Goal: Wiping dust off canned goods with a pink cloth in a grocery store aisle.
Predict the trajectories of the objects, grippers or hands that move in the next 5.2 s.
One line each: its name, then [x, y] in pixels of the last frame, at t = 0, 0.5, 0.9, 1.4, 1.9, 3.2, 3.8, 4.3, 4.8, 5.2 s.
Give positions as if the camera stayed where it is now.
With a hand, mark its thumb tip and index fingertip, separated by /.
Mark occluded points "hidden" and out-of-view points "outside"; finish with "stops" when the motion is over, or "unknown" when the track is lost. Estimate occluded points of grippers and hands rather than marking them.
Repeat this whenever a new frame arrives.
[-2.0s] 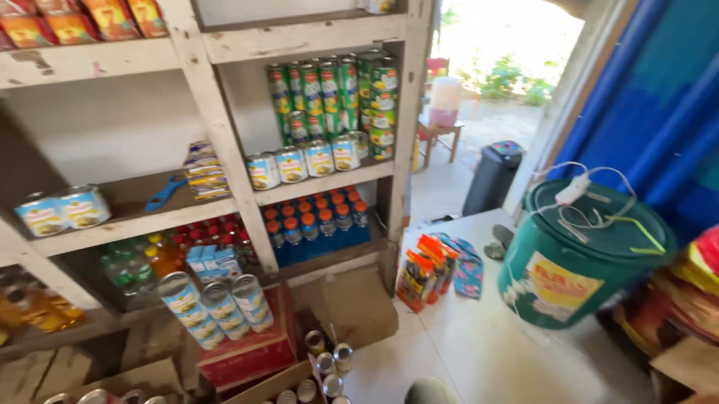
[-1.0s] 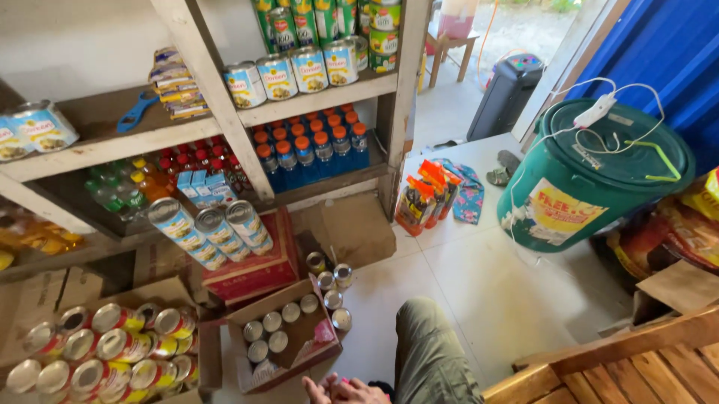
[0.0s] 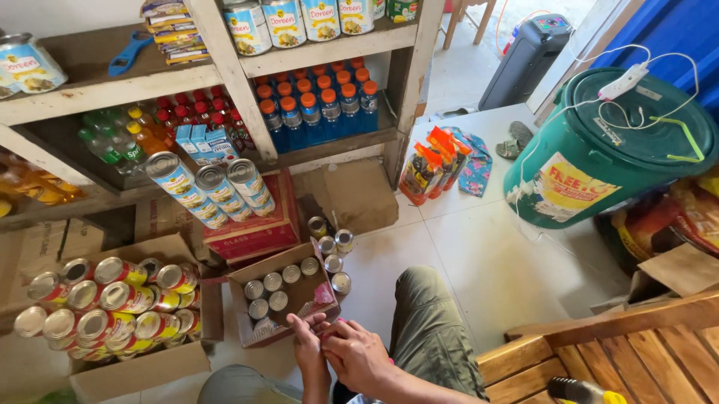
pink cloth: [390, 361] [342, 359] [348, 375] [369, 402] [372, 363] [398, 278] [396, 297] [350, 332] [356, 323] [356, 345]
milk can with light blue and white label: [277, 301] [277, 301] [277, 301] [277, 301] [277, 301] [309, 287] [334, 274] [322, 330] [324, 342] [322, 352]
left hand: [287, 317]/[325, 317] [299, 322]/[330, 327] [309, 333]/[334, 343] [308, 331]/[334, 341] [329, 347]/[338, 359] [316, 306]/[295, 303] [332, 289]/[331, 281] [326, 312]/[335, 300] [320, 323]/[324, 304] [323, 333]/[332, 317]
right hand: [328, 352]/[323, 349] [334, 359]/[331, 355] [336, 375]/[335, 372] [337, 365]/[336, 362] [355, 337]/[350, 336] [397, 265]/[389, 268] [390, 279]/[397, 267] [345, 323]/[339, 309] [351, 323]/[347, 312] [355, 340]/[349, 330]

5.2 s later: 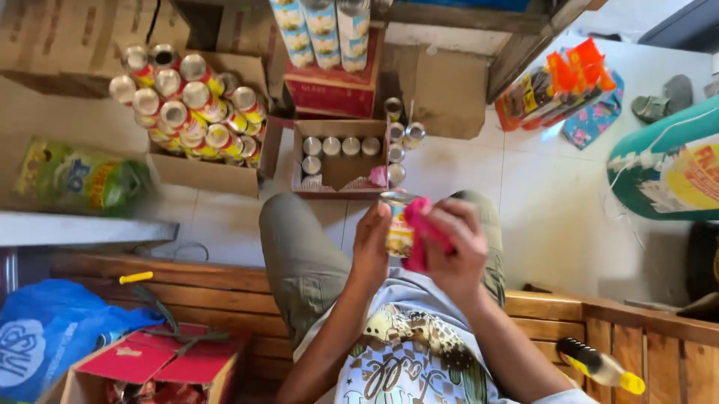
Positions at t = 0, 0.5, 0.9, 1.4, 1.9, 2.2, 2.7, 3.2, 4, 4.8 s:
pink cloth: [422, 232] [455, 241] [435, 257] [448, 260] [447, 260] [441, 258] [449, 261] [452, 256] [442, 253] [451, 258]
milk can with light blue and white label: [399, 224] [389, 233] [391, 244] [393, 244] [395, 243] [390, 241] [401, 256] [410, 257] [411, 253] [419, 252]
left hand: [386, 207]/[399, 196] [424, 251]/[392, 198] [421, 269]/[401, 212] [424, 270]/[403, 214] [426, 271]/[403, 216] [425, 274]/[407, 219] [422, 273]/[423, 243] [404, 263]/[423, 246] [419, 271]/[418, 244] [426, 293]/[422, 238]
right hand: [423, 228]/[421, 216] [446, 240]/[446, 224] [425, 258]/[424, 244] [437, 260]/[437, 246] [435, 256]/[435, 243] [431, 258]/[431, 244] [441, 261]/[441, 244] [443, 257]/[442, 239] [430, 253]/[429, 236] [446, 253]/[444, 235]

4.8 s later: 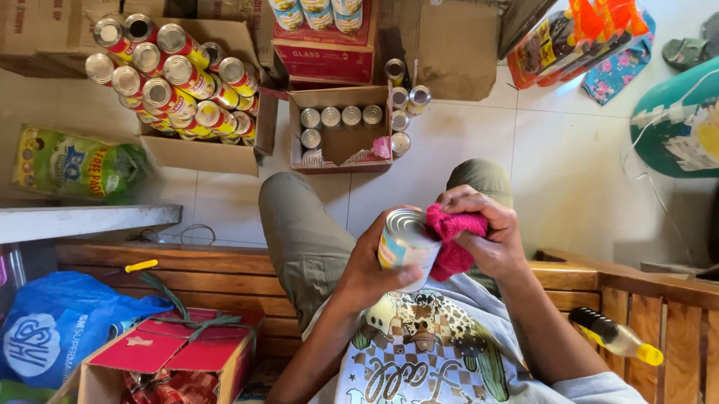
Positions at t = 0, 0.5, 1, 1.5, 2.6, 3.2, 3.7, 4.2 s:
pink cloth: [452, 237] [432, 264] [438, 245] [423, 266] [430, 239] [448, 226] [423, 254] [437, 240]
milk can with light blue and white label: [408, 247] [407, 235] [407, 243] [411, 242] [408, 234] [407, 232] [410, 226] [410, 223]
left hand: [426, 277]/[419, 218] [412, 257]/[404, 190] [422, 248]/[419, 212] [417, 245]/[421, 211] [412, 243]/[418, 202] [416, 242]/[418, 201] [421, 242]/[418, 197] [418, 240]/[420, 193]
right hand: [445, 232]/[443, 213] [424, 273]/[419, 250] [430, 248]/[424, 235] [423, 262]/[415, 250] [423, 236]/[418, 221] [442, 225]/[434, 210] [423, 254]/[415, 237] [430, 245]/[426, 226]

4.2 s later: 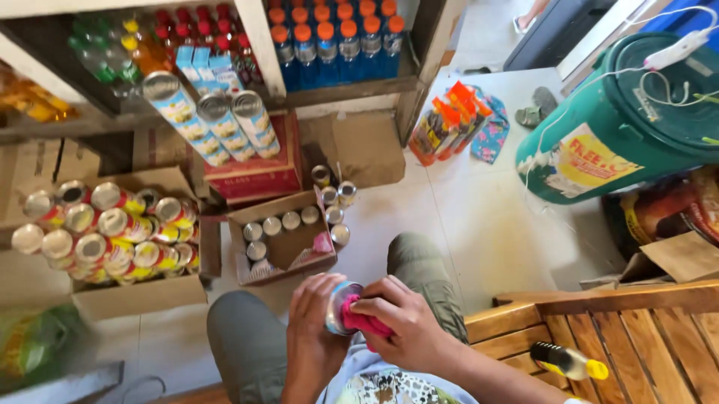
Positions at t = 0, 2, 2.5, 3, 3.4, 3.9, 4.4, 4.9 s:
pink cloth: [365, 318] [408, 338] [410, 339] [415, 335] [397, 341] [408, 291] [369, 302] [368, 302]
milk can with light blue and white label: [343, 307] [379, 295] [389, 296] [392, 289] [366, 292] [337, 298] [345, 305] [342, 299]
right hand: [361, 324]/[351, 307] [376, 326]/[377, 285] [384, 326]/[385, 286] [387, 319]/[391, 278] [360, 325]/[367, 281] [391, 287]/[387, 262] [365, 311]/[352, 297] [361, 304]/[347, 292]

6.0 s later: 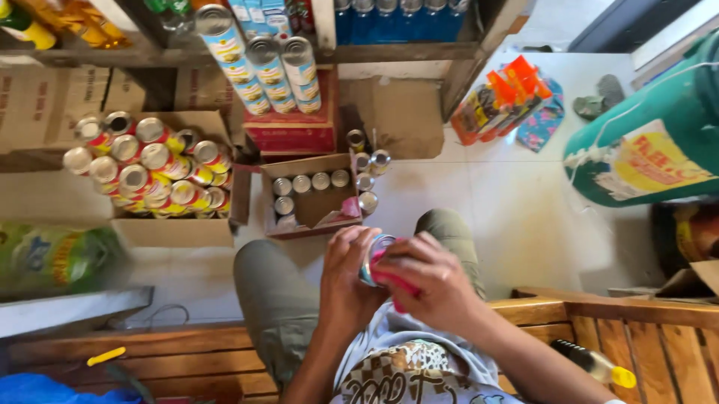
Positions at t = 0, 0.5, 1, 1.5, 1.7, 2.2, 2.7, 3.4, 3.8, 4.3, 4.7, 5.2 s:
pink cloth: [394, 281] [393, 277] [399, 260] [412, 269] [411, 262] [410, 259] [395, 282] [392, 280] [426, 257] [414, 274] [394, 261] [369, 255]
milk can with light blue and white label: [376, 259] [377, 258] [375, 259] [373, 256] [378, 262] [374, 257] [377, 249] [372, 258] [347, 266] [374, 291] [340, 281] [337, 290]
left hand: [395, 282]/[379, 232] [391, 271]/[383, 230] [391, 269]/[383, 228] [394, 267]/[374, 227] [398, 270]/[386, 232] [398, 264]/[378, 225] [389, 268]/[378, 224] [390, 278]/[376, 229] [371, 287]/[355, 242] [386, 323]/[386, 261] [350, 298]/[342, 256] [330, 309]/[342, 263]
right hand: [389, 279]/[378, 268] [378, 269]/[374, 265] [384, 253]/[381, 246] [400, 258]/[395, 252] [399, 251]/[394, 244] [400, 250]/[399, 234] [385, 275]/[380, 266] [382, 277]/[378, 265] [430, 233]/[430, 219] [411, 244]/[399, 239] [416, 231]/[410, 230] [393, 253]/[385, 240]

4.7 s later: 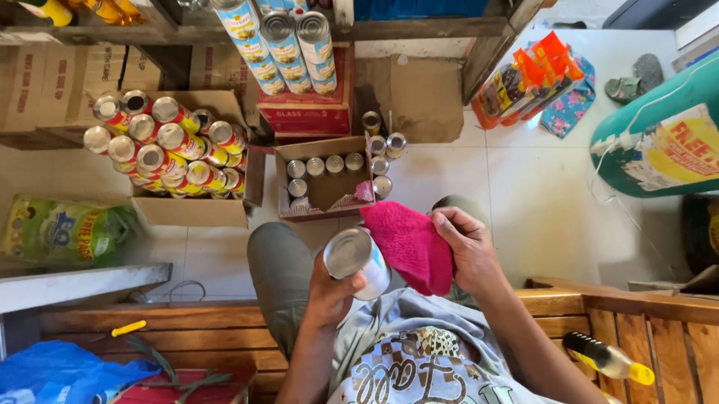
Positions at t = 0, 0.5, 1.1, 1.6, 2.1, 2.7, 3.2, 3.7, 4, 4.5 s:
pink cloth: [411, 245] [386, 237] [393, 248] [454, 199] [377, 255] [393, 284] [480, 220] [382, 291] [397, 273] [457, 251]
milk can with light blue and white label: [357, 264] [354, 273] [332, 275] [360, 253] hidden hidden [364, 257] [367, 237] [367, 238] [367, 248]
left hand: [367, 282]/[359, 239] [347, 292]/[359, 246] [296, 288]/[341, 242] [384, 267]/[361, 230] [394, 246]/[390, 227] [405, 281]/[404, 247] [383, 260]/[371, 241] [385, 235]/[369, 228] [371, 229]/[366, 224] [328, 230]/[366, 223]
right hand: [435, 214]/[429, 213] [410, 237]/[402, 223] [426, 247]/[423, 233] [455, 215]/[463, 201] [416, 275]/[410, 264] [407, 275]/[407, 226] [485, 221]/[491, 211] [381, 308]/[385, 290] [397, 272]/[403, 233] [460, 240]/[466, 229]

